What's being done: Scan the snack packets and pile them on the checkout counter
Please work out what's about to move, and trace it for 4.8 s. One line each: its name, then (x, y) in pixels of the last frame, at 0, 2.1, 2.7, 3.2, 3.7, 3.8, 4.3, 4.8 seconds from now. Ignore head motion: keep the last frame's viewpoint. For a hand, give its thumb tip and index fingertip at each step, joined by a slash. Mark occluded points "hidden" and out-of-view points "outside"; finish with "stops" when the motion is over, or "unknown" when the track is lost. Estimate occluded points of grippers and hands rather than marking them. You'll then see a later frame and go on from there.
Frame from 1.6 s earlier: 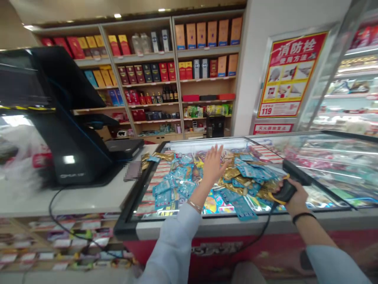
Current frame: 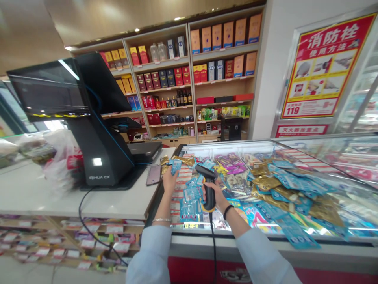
black handheld barcode scanner: (209, 188) hidden (353, 208) (356, 207) (356, 207) (355, 207) (357, 208) (373, 214)
left hand: (177, 171)/(175, 167) (272, 175)/(266, 170) (278, 182)/(259, 164) (276, 183)/(257, 164) (282, 188)/(268, 170) (284, 187)/(268, 167) (284, 189)/(273, 173) (249, 164)/(237, 147)

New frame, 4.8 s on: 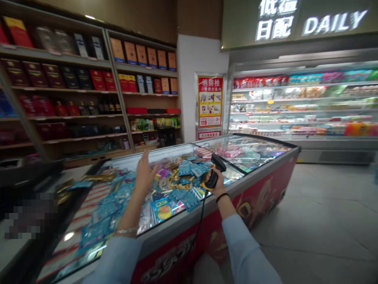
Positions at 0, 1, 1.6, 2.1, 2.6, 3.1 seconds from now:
black handheld barcode scanner: (214, 173) (141, 188) (139, 192) (140, 193) (137, 197) (136, 197)
blue snack packet: hidden (109, 188) (85, 180) (84, 181) (82, 180) hidden
left hand: (158, 162)/(149, 150) (108, 193)/(105, 189) (85, 185)/(87, 180) (84, 186)/(85, 183) (82, 185)/(84, 181) unknown
right hand: (213, 168)/(211, 168) (137, 184)/(135, 186) (133, 188)/(134, 194) (134, 188)/(136, 195) (128, 193)/(132, 196) (126, 194)/(132, 196)

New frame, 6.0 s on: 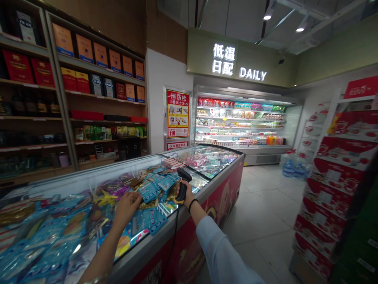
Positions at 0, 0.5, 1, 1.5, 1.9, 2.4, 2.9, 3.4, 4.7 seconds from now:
black handheld barcode scanner: hidden hidden (182, 187) (151, 193) (91, 220) (95, 221) (90, 230) (87, 236) (122, 217)
blue snack packet: hidden hidden hidden hidden hidden (18, 254) outside outside outside
left hand: (141, 195)/(140, 197) (139, 193)/(140, 196) (140, 194)/(140, 197) (45, 202)/(51, 201) outside (17, 268)/outside outside outside outside

